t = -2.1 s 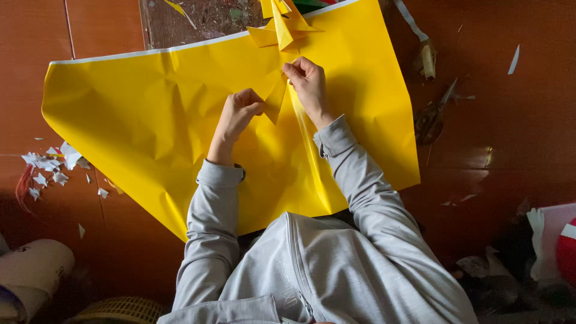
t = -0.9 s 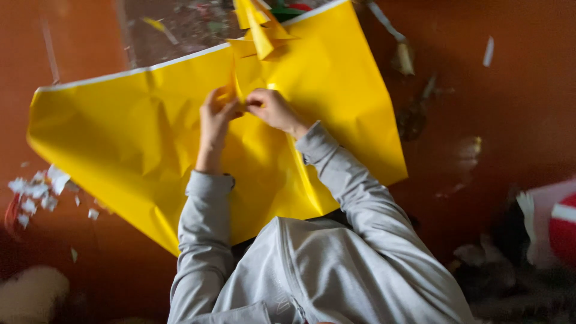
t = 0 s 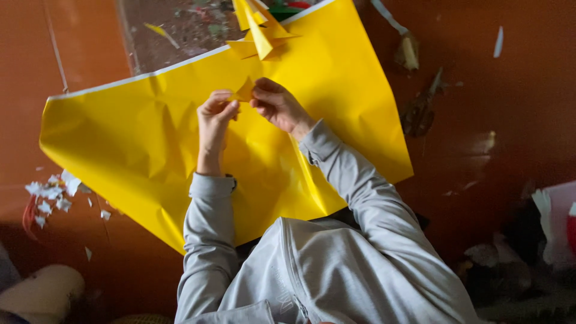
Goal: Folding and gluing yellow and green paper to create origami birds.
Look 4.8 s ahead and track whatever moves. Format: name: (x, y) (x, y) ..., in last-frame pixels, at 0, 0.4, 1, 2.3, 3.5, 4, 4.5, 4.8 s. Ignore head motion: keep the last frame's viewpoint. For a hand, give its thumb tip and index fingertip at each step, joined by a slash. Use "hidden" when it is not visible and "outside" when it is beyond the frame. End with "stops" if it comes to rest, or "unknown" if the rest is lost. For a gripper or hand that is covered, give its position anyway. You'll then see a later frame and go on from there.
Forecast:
folded yellow paper piece: (243, 92) (240, 102) (245, 107) (234, 79) (241, 80) (256, 93) (241, 90) (214, 77)
small white stapler: hidden hidden hidden hidden (265, 93) (252, 107) (254, 96) (273, 64)
left hand: (235, 100)/(232, 98) (226, 101)/(229, 101) (238, 106)/(242, 106) (225, 101)/(229, 103) (231, 99)/(234, 100) (240, 103)/(240, 100) (227, 98)/(229, 98) (209, 98)/(209, 94)
right hand: (258, 91)/(258, 84) (259, 89)/(257, 90) (254, 99)/(253, 98) (249, 94)/(249, 70) (258, 99)/(262, 94) (246, 108)/(251, 104) (250, 98)/(250, 92) (267, 70)/(273, 64)

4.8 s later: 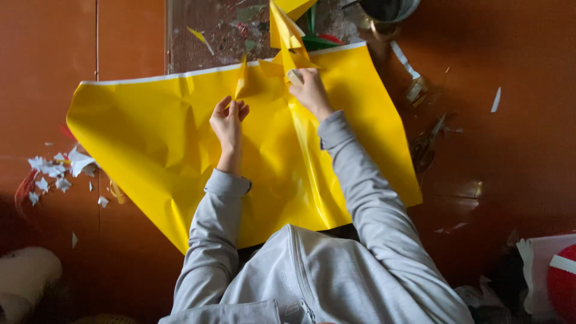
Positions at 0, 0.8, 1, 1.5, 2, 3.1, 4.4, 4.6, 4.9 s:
folded yellow paper piece: (241, 81) (227, 71) stops
folded yellow paper piece: (289, 63) (258, 98) (263, 109) (267, 105) (268, 118) (263, 85) (194, 80) stops
folded yellow paper piece: hidden (281, 65) (281, 65) (281, 65) (281, 65) (281, 65) (281, 65) (269, 64) (249, 88)
small white stapler: (295, 77) (290, 110) (288, 115) (289, 125) (287, 123) (278, 100) (255, 107) (253, 103) hidden
left hand: (232, 100)/(232, 96) (250, 100)/(247, 98) (258, 105)/(255, 101) (253, 101)/(260, 103) (261, 112)/(259, 102) (251, 101)/(254, 106) (216, 102)/(218, 95) (220, 102)/(221, 95) (227, 95)/(225, 87)
right hand: (289, 82)/(295, 78) (276, 103)/(277, 97) (276, 103)/(274, 97) (283, 98)/(281, 97) (268, 119)/(272, 117) (280, 96)/(273, 90) (256, 108)/(261, 104) (256, 79)/(258, 79) (241, 96)/(240, 86)

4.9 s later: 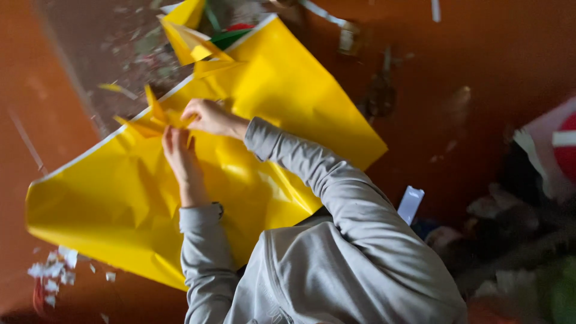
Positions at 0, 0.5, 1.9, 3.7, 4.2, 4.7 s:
folded yellow paper piece: (183, 121) (210, 141) (189, 149) (192, 124) (186, 121) (189, 126)
small white stapler: hidden hidden (208, 119) (220, 121) stops
left hand: (176, 132)/(172, 124) (195, 129)/(187, 121) (206, 134)/(206, 129) (182, 135)/(185, 133) (176, 133)/(180, 132) (182, 134)/(187, 134)
right hand: (189, 126)/(184, 117) (213, 120)/(206, 119) (216, 128)/(214, 129) (416, 206)/(390, 193) (380, 199)/(419, 197) (386, 196)/(399, 201)

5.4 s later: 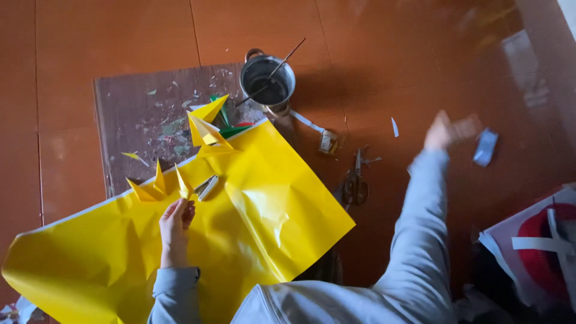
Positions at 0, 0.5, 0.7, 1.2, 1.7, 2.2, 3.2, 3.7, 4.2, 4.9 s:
folded yellow paper piece: (184, 185) (167, 186) (164, 192) (168, 188) (195, 182) (199, 184) (206, 192) (211, 190) (149, 210) (128, 212)
folded yellow paper piece: (214, 150) (214, 150) (214, 150) (214, 150) (214, 150) (214, 150) (214, 150) (214, 150) (216, 164) (202, 213)
small white stapler: (207, 187) (207, 187) (207, 187) (203, 196) (216, 191) (218, 191) (194, 206) (202, 203) hidden hidden
left hand: (180, 200)/(183, 200) (171, 204)/(174, 203) (169, 206)/(172, 206) (171, 207)/(174, 207) (183, 202)/(184, 201) (184, 201)/(185, 200) (201, 206)/(199, 202) (209, 211)/(204, 197) (170, 211)/(180, 211) (206, 217)/(195, 201)
right hand: (443, 116)/(474, 122) (201, 184)/(195, 177) (206, 183)/(207, 184) (199, 204)/(199, 196) (202, 204)/(204, 201) (204, 202)/(204, 199) (204, 207)/(213, 208) (211, 203)/(218, 203) (224, 180)/(218, 172) (228, 228)/(207, 219)

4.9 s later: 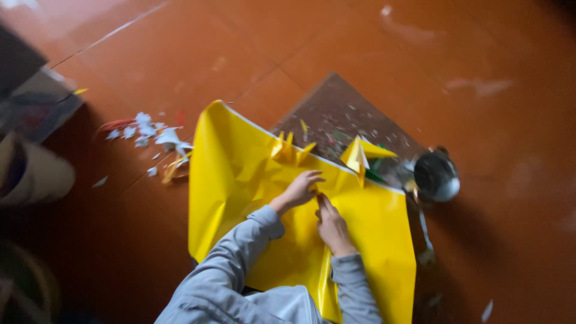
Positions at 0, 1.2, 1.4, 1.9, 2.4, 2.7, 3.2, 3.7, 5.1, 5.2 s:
folded yellow paper piece: (321, 189) (340, 180) (335, 180) (337, 177) (339, 176) (338, 178) (332, 184) (331, 193) (340, 190) (346, 187)
small white stapler: hidden hidden (342, 186) (343, 198) (344, 200) (344, 203) (340, 207) (342, 212) (354, 199) (351, 199)
left hand: (316, 192)/(324, 177) (317, 178)/(324, 168) (327, 174)/(334, 169) (320, 173)/(318, 173) (316, 168)/(316, 168) (319, 171)/(319, 171) (323, 174)/(327, 178) (326, 188)/(330, 186) (330, 190)/(331, 195) (328, 188)/(330, 192)
right hand: (322, 217)/(319, 196) (328, 192)/(332, 187) (337, 187)/(340, 183) (346, 183)/(345, 181) (349, 185)/(348, 184) (347, 188)/(346, 187) (344, 190)/(344, 188) (337, 198)/(338, 196) (343, 194)/(354, 184) (344, 194)/(357, 182)

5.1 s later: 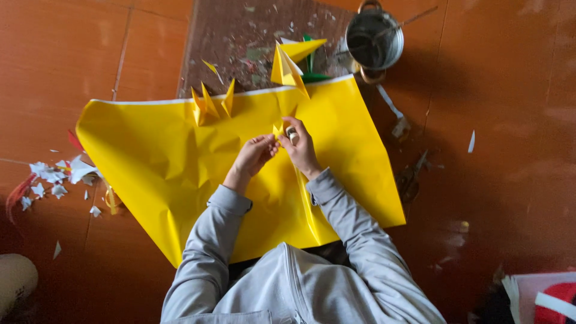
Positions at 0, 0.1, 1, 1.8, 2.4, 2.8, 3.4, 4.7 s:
folded yellow paper piece: (278, 131) (281, 126) (285, 128) (296, 135) (231, 109) stops
folded yellow paper piece: hidden hidden hidden hidden (301, 91) (280, 85) (270, 140) (277, 143)
small white stapler: (292, 135) (289, 136) (289, 140) (288, 143) hidden hidden (304, 150) (297, 163)
left hand: (271, 137)/(275, 140) (268, 136)/(272, 138) (268, 137)/(270, 137) (277, 151)/(282, 133) (241, 127)/(243, 128) (254, 124)/(232, 105) (273, 131)/(268, 126) (266, 137)/(269, 137)
right hand: (279, 136)/(283, 120) (279, 136)/(285, 117) (287, 137)/(285, 135) (283, 141)/(281, 140) (285, 112)/(287, 107) (279, 107)/(280, 99) (295, 127)/(293, 130) (291, 138)/(286, 136)

